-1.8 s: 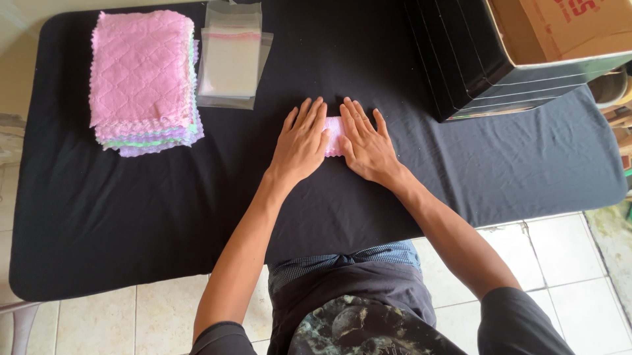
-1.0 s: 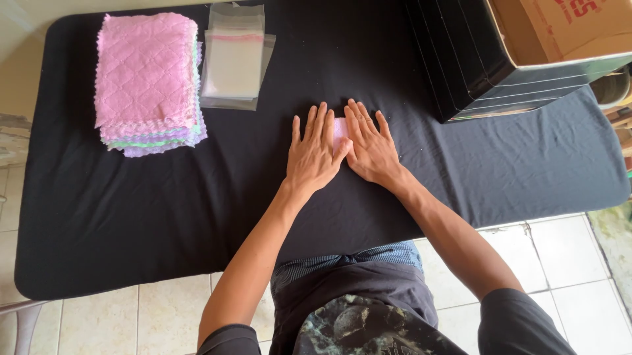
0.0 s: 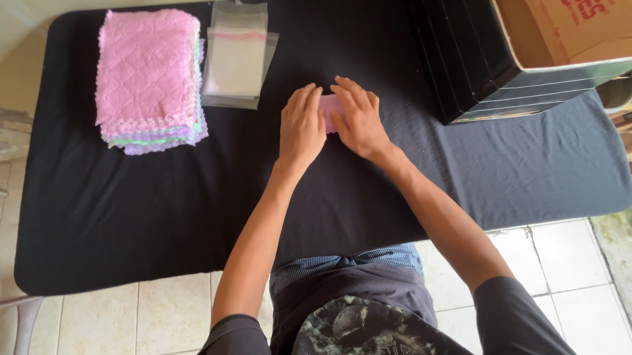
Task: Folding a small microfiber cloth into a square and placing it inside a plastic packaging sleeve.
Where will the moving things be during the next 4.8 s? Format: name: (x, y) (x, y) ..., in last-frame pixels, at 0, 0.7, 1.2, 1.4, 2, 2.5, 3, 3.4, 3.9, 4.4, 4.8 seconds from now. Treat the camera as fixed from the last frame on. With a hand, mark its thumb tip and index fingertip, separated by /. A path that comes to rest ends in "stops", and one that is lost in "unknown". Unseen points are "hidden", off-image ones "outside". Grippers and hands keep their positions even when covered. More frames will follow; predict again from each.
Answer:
clear plastic packaging sleeve: (237, 55) (237, 55) (237, 55) (237, 55) (233, 57) (265, 45) (316, 91) (330, 119) (310, 95) (301, 92) (290, 102)
left hand: (320, 112)/(320, 90) (322, 117)/(316, 91) (328, 118)/(316, 89) (327, 120)/(315, 92) (327, 121)/(314, 92) (319, 111)/(299, 85) (271, 86)/(302, 86) (320, 115)/(327, 107) (305, 100)/(301, 87) (308, 101)/(304, 96) (293, 89)/(294, 97)
right hand: (335, 112)/(333, 87) (337, 112)/(341, 85) (250, 101)/(250, 68) (229, 101)/(229, 71) (241, 97)/(236, 66) (289, 45)/(283, 42) (333, 69)/(332, 63) (339, 83)/(334, 82) (325, 103)/(337, 63) (322, 115)/(327, 76) (324, 123)/(311, 92)

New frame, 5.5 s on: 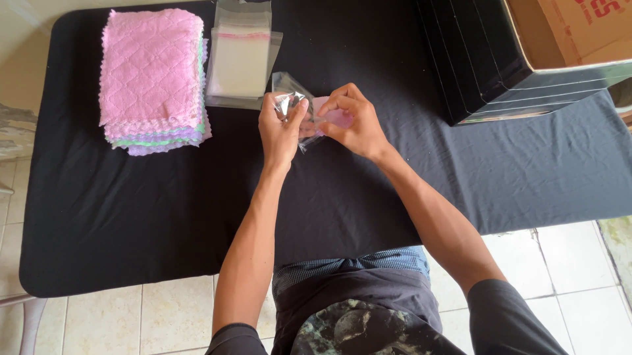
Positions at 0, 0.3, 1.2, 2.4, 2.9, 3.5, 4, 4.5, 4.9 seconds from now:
clear plastic packaging sleeve: (296, 110) (299, 111) (288, 116) (272, 110) (270, 108) (275, 110) (273, 111) (267, 109) (254, 116)
left hand: (307, 99)/(295, 99) (302, 94)/(295, 99) (273, 90)/(281, 79) (254, 87)/(256, 71) (252, 87)/(243, 73) (247, 88)/(248, 68) (241, 91)/(249, 66) (243, 91)/(247, 69) (220, 89)/(227, 73)
right hand: (321, 125)/(320, 114) (330, 110)/(327, 104) (317, 121)/(316, 119) (306, 143)/(280, 122) (309, 142)/(288, 112) (306, 144)/(290, 102) (304, 153)/(292, 101) (298, 154)/(272, 131) (336, 115)/(324, 99)

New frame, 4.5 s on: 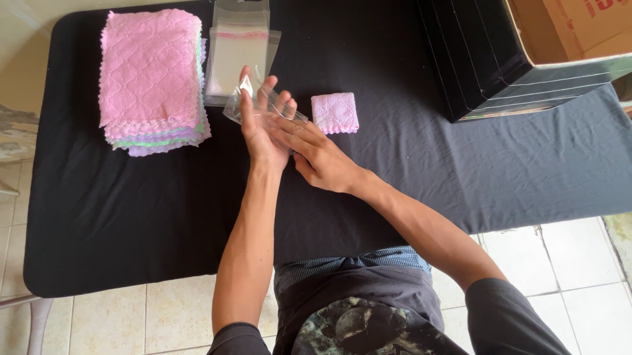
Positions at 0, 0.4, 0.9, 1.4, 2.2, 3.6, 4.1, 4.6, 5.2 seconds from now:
small folded pink microfiber cloth: (335, 112) (335, 112) (333, 113) (331, 114) (303, 145) (305, 147) (307, 145) (307, 148) (311, 151)
clear plastic packaging sleeve: (265, 108) (251, 116) (250, 116) (248, 115) (258, 106) (257, 105) (258, 106) stops
left hand: (240, 90)/(244, 69) (217, 89)/(224, 73) (215, 89)/(225, 73) (207, 89)/(221, 72) (233, 91)/(238, 60) (235, 93)/(240, 58) (238, 93)/(240, 60) (235, 92)/(238, 59) (238, 94)/(247, 56)
right hand: (296, 153)/(269, 130) (334, 113)/(321, 98) (336, 115)/(347, 94) (328, 111)/(328, 106) (304, 141)/(293, 123) (303, 143)/(303, 117) (304, 144)/(299, 114) (303, 146)/(299, 122) (306, 143)/(313, 124)

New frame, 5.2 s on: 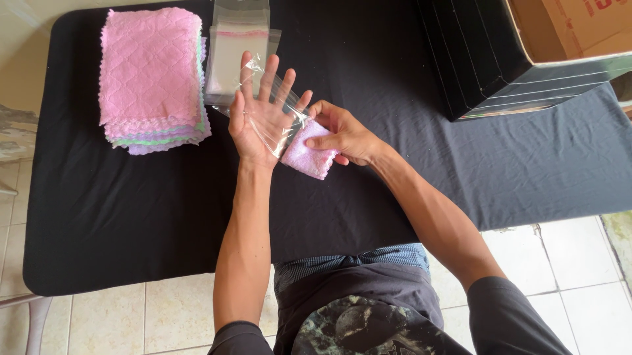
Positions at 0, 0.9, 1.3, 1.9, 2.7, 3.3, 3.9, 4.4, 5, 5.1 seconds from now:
small folded pink microfiber cloth: (311, 150) (317, 124) (321, 116) (324, 114) (322, 126) (329, 132) stops
clear plastic packaging sleeve: (263, 106) (295, 73) (294, 75) (292, 72) (267, 101) (257, 103) (258, 105) (268, 100) stops
left hand: (238, 92)/(247, 55) (303, 102)/(273, 57) (291, 93)/(270, 59) (273, 85)/(276, 63) (259, 94)/(275, 58) (235, 93)/(235, 56) (255, 93)/(249, 57) (259, 87)/(254, 59) (250, 87)/(248, 58) (248, 87)/(246, 58)
right hand: (306, 142)/(313, 122) (317, 108)/(325, 98) (322, 99)/(329, 92) (326, 96)/(337, 91) (321, 109)/(327, 103) (331, 120)/(330, 105) (306, 134)/(290, 118) (311, 131)/(294, 101) (314, 126)/(294, 109) (325, 121)/(306, 103)

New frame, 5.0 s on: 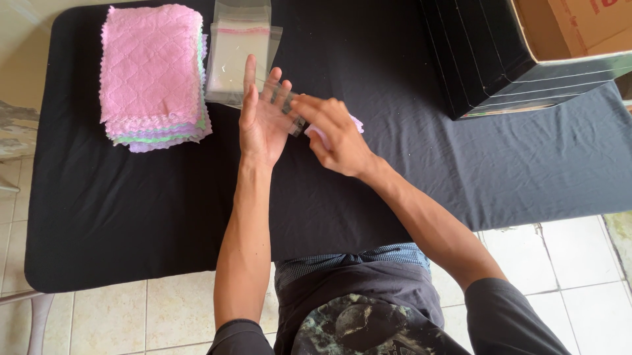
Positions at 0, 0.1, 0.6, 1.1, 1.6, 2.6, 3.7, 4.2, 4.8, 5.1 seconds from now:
small folded pink microfiber cloth: (334, 129) (334, 129) (330, 129) (335, 126) (312, 134) (306, 139) (315, 115) (307, 107) (305, 109) (305, 104)
clear plastic packaging sleeve: (267, 101) (265, 100) (259, 101) (257, 99) (267, 93) (275, 88) (281, 79) (283, 83) (285, 88) (293, 87)
left hand: (252, 85)/(250, 55) (249, 85)/(247, 55) (242, 85)/(238, 56) (244, 86)/(238, 55) (269, 96)/(262, 52) (266, 104)/(276, 53) (311, 107)/(287, 64) (300, 100)/(277, 69) (272, 86)/(294, 69) (271, 84)/(303, 68)
right hand: (316, 125)/(295, 108) (327, 120)/(308, 101) (335, 117)/(329, 95) (333, 118)/(334, 111) (309, 127)/(321, 94) (310, 126)/(313, 106) (322, 112)/(332, 83) (323, 114)/(327, 86) (320, 122)/(314, 118) (312, 121)/(307, 118)

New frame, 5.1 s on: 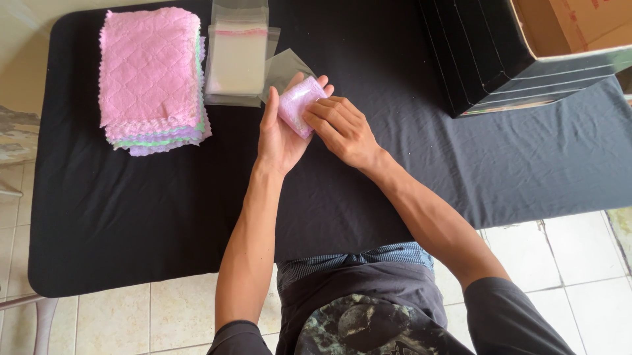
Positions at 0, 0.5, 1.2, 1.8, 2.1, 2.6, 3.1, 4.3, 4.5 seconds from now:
small folded pink microfiber cloth: (303, 106) (288, 102) (294, 97) (289, 106) (291, 107) (289, 95) (290, 94) (274, 98) (268, 97)
clear plastic packaging sleeve: (291, 89) (268, 82) (281, 80) (275, 94) (277, 97) (295, 102) (297, 103) (280, 105) (277, 106)
left hand: (269, 86)/(301, 70) (245, 87)/(278, 64) (275, 91)/(301, 69) (244, 95)/(278, 60) (260, 93)/(282, 62) (289, 94)/(304, 68) (296, 95)/(313, 75) (246, 93)/(280, 73) (243, 90)/(260, 80)
right hand: (310, 123)/(305, 120) (296, 148)/(287, 108) (299, 148)/(287, 100) (297, 153)/(283, 107) (294, 155)/(280, 111) (296, 157)/(283, 104) (298, 154)/(284, 102) (302, 153)/(280, 123) (309, 147)/(288, 129)

